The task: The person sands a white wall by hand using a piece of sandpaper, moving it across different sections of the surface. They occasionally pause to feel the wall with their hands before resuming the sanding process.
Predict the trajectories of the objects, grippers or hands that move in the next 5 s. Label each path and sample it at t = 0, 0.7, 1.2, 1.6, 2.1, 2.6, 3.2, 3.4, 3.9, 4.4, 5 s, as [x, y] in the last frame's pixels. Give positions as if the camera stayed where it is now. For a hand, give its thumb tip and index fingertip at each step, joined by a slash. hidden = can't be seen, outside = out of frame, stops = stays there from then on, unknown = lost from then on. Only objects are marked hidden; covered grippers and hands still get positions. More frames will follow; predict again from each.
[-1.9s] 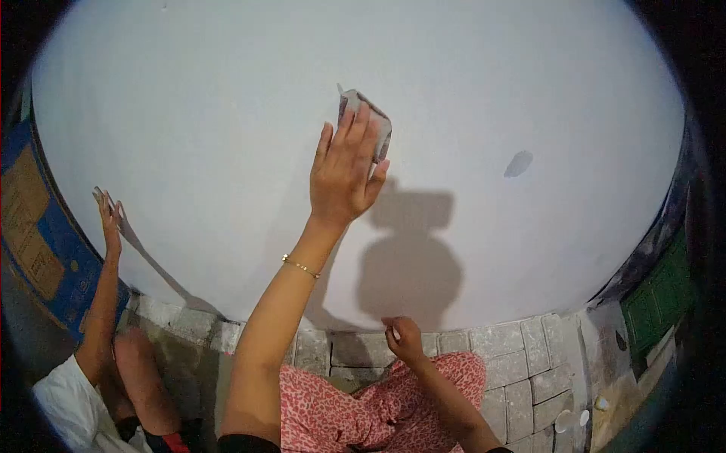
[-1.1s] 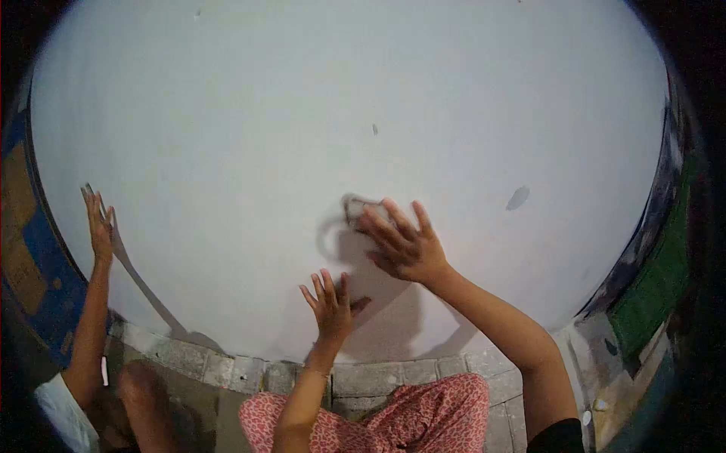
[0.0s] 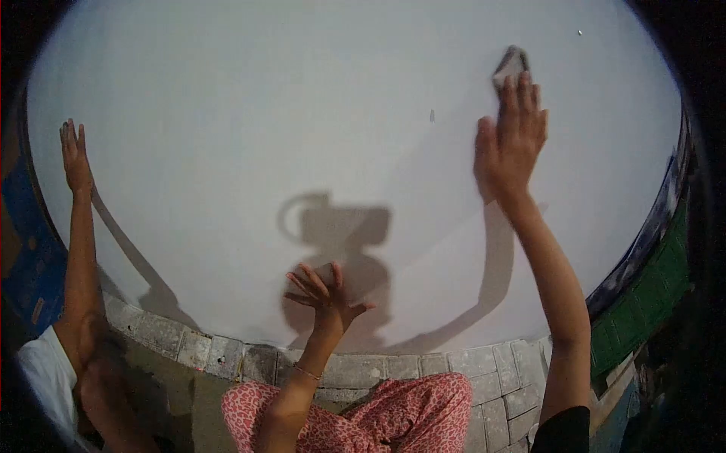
folded gray sandpaper: [512, 70] [522, 78] [452, 180] [357, 186] [575, 107] [443, 206] [426, 240] [562, 157] [462, 141] [319, 246] [581, 115]
left hand: [376, 306]/[333, 264] [243, 193]/[178, 156] [278, 227]/[207, 181] [376, 306]/[324, 265] [377, 308]/[324, 266] [371, 305]/[323, 264] unknown
right hand: [482, 119]/[505, 80] [484, 120]/[508, 86] [460, 217]/[452, 188] [378, 224]/[362, 192] [541, 121]/[564, 101] [446, 240]/[439, 211] [440, 262]/[428, 243] [542, 191]/[553, 164] [458, 189]/[454, 155] [355, 269]/[328, 252] [553, 123]/[574, 110]

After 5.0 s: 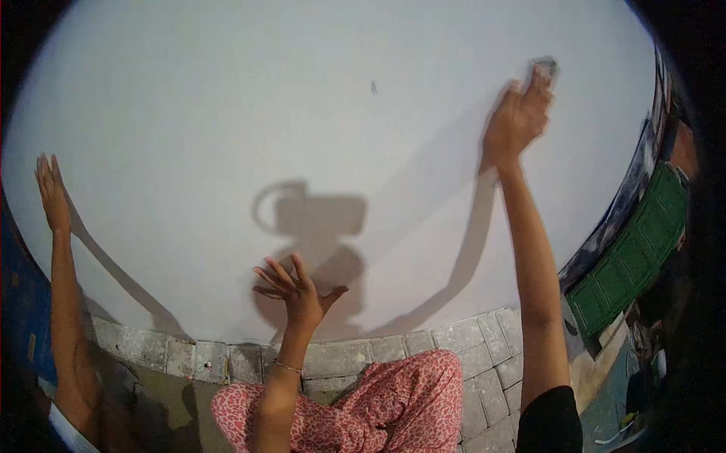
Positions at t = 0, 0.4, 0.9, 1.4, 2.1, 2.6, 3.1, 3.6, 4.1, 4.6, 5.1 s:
folded gray sandpaper: [543, 75] [444, 63] [482, 55] [481, 56] [481, 56] [480, 58] [480, 60] [477, 58] [477, 59] [477, 61] [474, 66]
left hand: [348, 291]/[292, 256] [349, 292]/[295, 255] [64, 162]/[59, 138] [60, 174]/[57, 148] [57, 159]/[56, 132] [66, 155]/[61, 132] [66, 158]/[59, 134] [207, 342]/[229, 296] [240, 328]/[255, 320] [219, 305]/[228, 296] [188, 314]/[209, 313]
right hand: [513, 85]/[536, 71] [435, 120]/[432, 80] [449, 99]/[474, 61] [448, 100]/[473, 62] [450, 99]/[471, 61] [449, 101]/[470, 62] [449, 99]/[470, 62] [449, 99]/[468, 63] [449, 98]/[469, 63] [448, 101]/[469, 65] [446, 106]/[466, 69]

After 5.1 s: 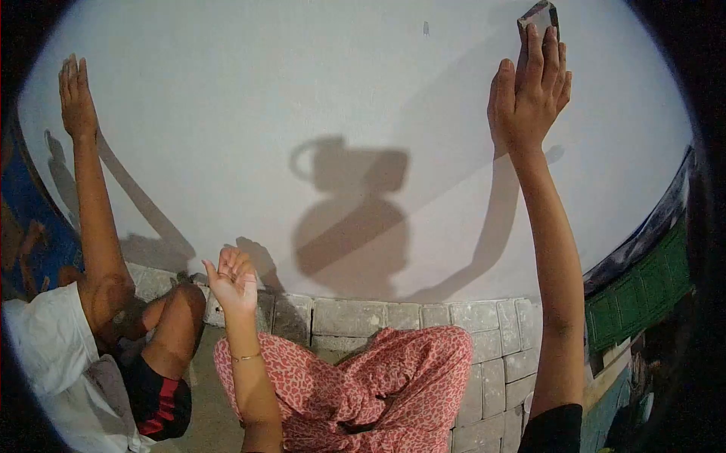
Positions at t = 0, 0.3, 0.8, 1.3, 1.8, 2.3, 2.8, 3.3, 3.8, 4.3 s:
folded gray sandpaper: [539, 26] [538, 26] [534, 25] [523, 33] [526, 32] [537, 35] [473, 61] outside [370, 211] outside
left hand: [202, 255]/[223, 255] [196, 266]/[218, 241] [209, 347]/[180, 326] [248, 407]/[218, 392] [167, 331]/[188, 301] [225, 249]/[215, 246] [247, 251]/[215, 244] [330, 253]/[278, 232] [331, 262]/[276, 233] [332, 262]/[277, 230]
right hand: [506, 62]/[529, 28] [504, 65]/[527, 31] [503, 66]/[524, 31] [495, 70]/[516, 38] [497, 70]/[520, 35] [507, 72]/[528, 36] [451, 118]/[460, 72] [551, 41]/[552, 5] [404, 233]/[367, 220] [487, 32]/outside

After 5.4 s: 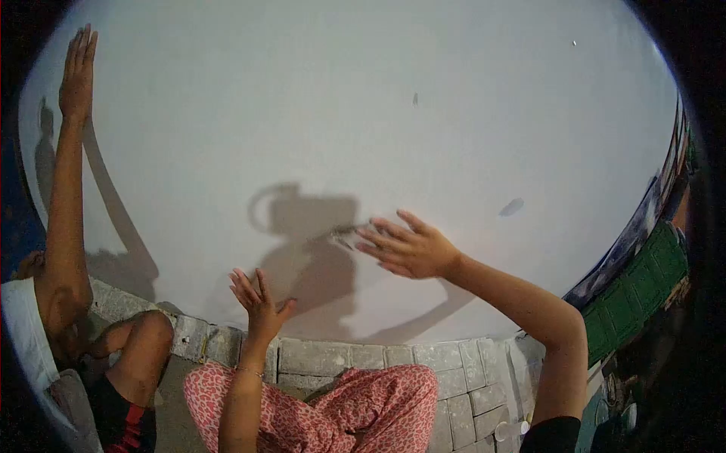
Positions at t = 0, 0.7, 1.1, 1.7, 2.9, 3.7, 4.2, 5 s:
folded gray sandpaper: [355, 237] [466, 37] [351, 217] [431, 240] [365, 315] [366, 317] [368, 316] [374, 317]
right hand: [383, 265]/[359, 244] [437, 90]/[453, 46] [378, 250]/[358, 224] [390, 263]/[423, 240] [351, 335]/[357, 315] [352, 334]/[360, 317] [362, 333]/[363, 320] [372, 327]/[375, 322]

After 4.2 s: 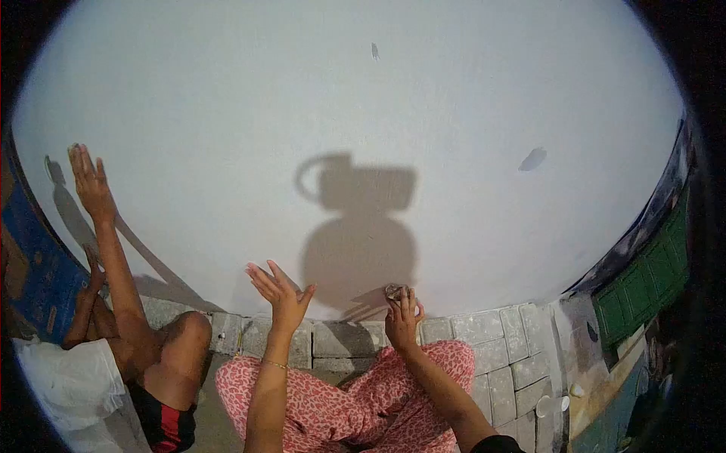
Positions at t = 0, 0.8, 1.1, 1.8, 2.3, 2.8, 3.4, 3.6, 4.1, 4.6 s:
folded gray sandpaper: [396, 293] [402, 294] [401, 296] [390, 318] [380, 327] [350, 330] [360, 338] [361, 342] [364, 344] [366, 338]
right hand: [391, 311]/[391, 298] [401, 305]/[402, 300] [405, 312]/[409, 308] [397, 325]/[399, 312] [389, 326]/[385, 315] [391, 325]/[379, 328] [361, 345]/[365, 326] [362, 345]/[362, 332] [367, 340]/[365, 339] [374, 338]/[372, 329]

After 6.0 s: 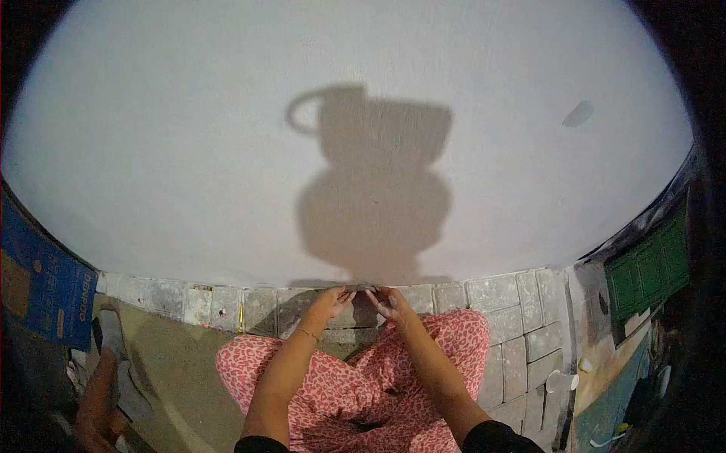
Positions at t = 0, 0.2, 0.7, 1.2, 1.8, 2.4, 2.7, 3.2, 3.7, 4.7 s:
folded gray sandpaper: [361, 289] [362, 287] [358, 281] [358, 263] [367, 212] outside outside hidden outside [391, 62]
left hand: [342, 285]/[344, 285] [342, 282]/[345, 282] [340, 275]/[345, 274] [322, 256]/[344, 259] [272, 238]/[304, 228] [262, 248]/[231, 235] [278, 243]/[231, 239] [278, 240]/[232, 241] [277, 240]/[231, 241] [257, 32]/outside
right hand: [378, 285]/[374, 284] [380, 283]/[377, 281] [382, 282]/[375, 281] [392, 262]/[380, 260] [421, 213]/[396, 208] unknown

